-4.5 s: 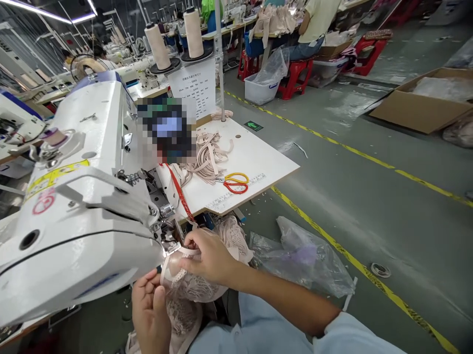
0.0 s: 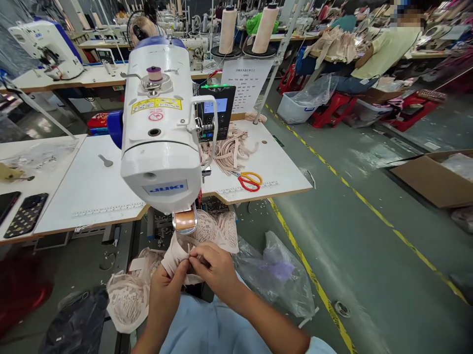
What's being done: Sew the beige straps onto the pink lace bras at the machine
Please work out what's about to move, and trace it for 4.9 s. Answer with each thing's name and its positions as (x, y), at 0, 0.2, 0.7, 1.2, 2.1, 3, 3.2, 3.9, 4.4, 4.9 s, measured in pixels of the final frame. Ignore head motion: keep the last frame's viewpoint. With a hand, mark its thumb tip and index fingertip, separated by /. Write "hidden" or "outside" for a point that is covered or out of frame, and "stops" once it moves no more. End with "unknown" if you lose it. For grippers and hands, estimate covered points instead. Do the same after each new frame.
pink lace bra: (180, 260) (181, 259) (185, 256) (185, 253) (192, 252) (181, 251) (187, 248) (181, 233) stops
left hand: (188, 259)/(188, 253) (188, 258)/(188, 248) (193, 261)/(194, 261) (194, 258)/(194, 261) (200, 257)/(195, 269) (179, 252)/(181, 245) (136, 268)/(165, 235) (180, 244)/(187, 224) (185, 241)/(189, 219) (183, 240)/(189, 218)
right hand: (193, 257)/(189, 258) (194, 257)/(191, 257) (200, 263)/(199, 264) (202, 260)/(198, 259) (207, 257)/(204, 249) (198, 249)/(196, 248) (193, 239)/(190, 236) (194, 219)/(205, 220) (193, 215)/(190, 217) (199, 219)/(191, 218)

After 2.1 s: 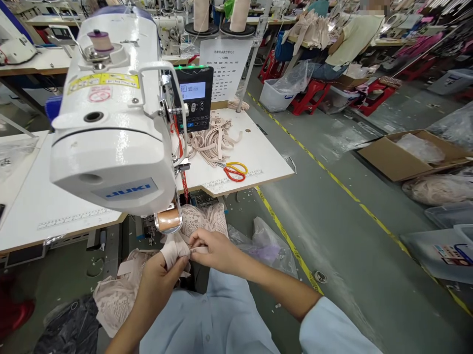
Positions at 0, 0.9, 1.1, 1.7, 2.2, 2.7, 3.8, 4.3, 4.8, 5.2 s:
pink lace bra: (177, 254) (165, 255) (171, 251) (164, 235) (163, 233) (162, 233) (187, 228) stops
left hand: (186, 257)/(183, 270) (162, 256)/(166, 247) (112, 282)/(146, 239) (165, 246)/(169, 225) (170, 243)/(172, 219) (167, 242)/(172, 218) (176, 234)/(169, 211) (177, 233)/(172, 211) (174, 236)/(167, 212) (173, 236)/(167, 211)
right hand: (194, 256)/(191, 249) (183, 250)/(181, 249) (176, 241)/(172, 239) (176, 219)/(188, 219) (175, 214)/(172, 217) (182, 219)/(173, 218) unknown

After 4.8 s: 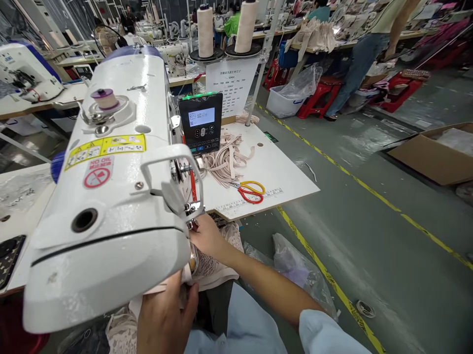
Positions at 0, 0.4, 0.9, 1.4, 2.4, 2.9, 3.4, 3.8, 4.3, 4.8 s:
pink lace bra: (201, 269) (201, 271) (183, 285) (219, 340) (198, 306) (187, 310) (186, 314) (186, 315) (180, 315) (178, 312)
red and yellow scissors: (249, 191) (249, 191) (249, 191) (249, 191) (249, 191) (252, 205) (225, 315) (236, 314) (214, 317) (237, 301)
left hand: (190, 283)/(181, 254) (188, 283)/(181, 253) (205, 302)/(179, 278) (210, 333)/(216, 314) (196, 302)/(190, 321) (189, 302)/(191, 311) (187, 299)/(192, 317) (179, 304)/(185, 320) (181, 303)/(183, 321) (175, 300)/(182, 314)
right hand: (183, 227)/(174, 217) (185, 227)/(180, 218) (204, 269)/(203, 259) (212, 329)/(218, 338) (213, 277)/(208, 274) (257, 212)/(255, 206) (234, 331)/(220, 305) (245, 333)/(229, 312) (223, 337)/(208, 312) (241, 310)/(229, 293)

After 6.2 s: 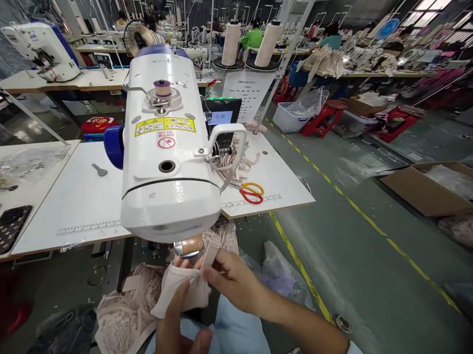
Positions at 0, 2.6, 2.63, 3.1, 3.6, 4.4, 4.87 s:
pink lace bra: (185, 285) (187, 254) (187, 253) (187, 251) (184, 256) (221, 313) (209, 319)
left hand: (199, 319)/(185, 275) (195, 270)/(181, 244) (195, 270)/(181, 244) (198, 266)/(180, 239) unknown
right hand: (203, 271)/(195, 272) (204, 219)/(202, 219) (204, 220)/(202, 220) (203, 233)/(205, 230) (200, 264)/(205, 251) (239, 319)/(245, 327) (230, 332)/(231, 332)

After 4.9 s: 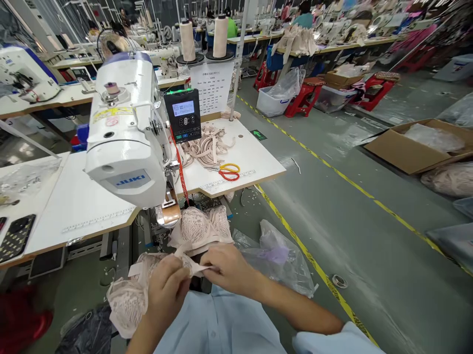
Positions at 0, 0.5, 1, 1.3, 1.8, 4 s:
pink lace bra: (188, 266) (199, 241) (206, 226) (194, 235) (194, 235) hidden
pink lace bra: (128, 303) (128, 303) (128, 303) (139, 292) (158, 318) (199, 215)

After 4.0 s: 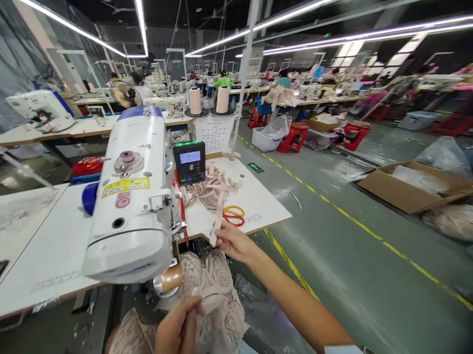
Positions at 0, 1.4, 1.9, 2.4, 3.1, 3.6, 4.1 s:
pink lace bra: (211, 300) (183, 304) (183, 303) (184, 302) (188, 300) (192, 302) (192, 303)
beige strap: (218, 216) (176, 283) hidden hidden hidden hidden (173, 267)
left hand: (194, 311)/(202, 304) (165, 299)/(168, 276) (174, 296)/(181, 280) (171, 290)/(179, 280) (171, 290)/(179, 280) (171, 293)/(178, 280) (159, 296)/(162, 288)
right hand: (210, 229)/(214, 231) (173, 250)/(174, 253) (174, 253)/(180, 256) (174, 251)/(179, 256) (175, 251)/(181, 253) (174, 250)/(178, 253) (170, 249)/(169, 248)

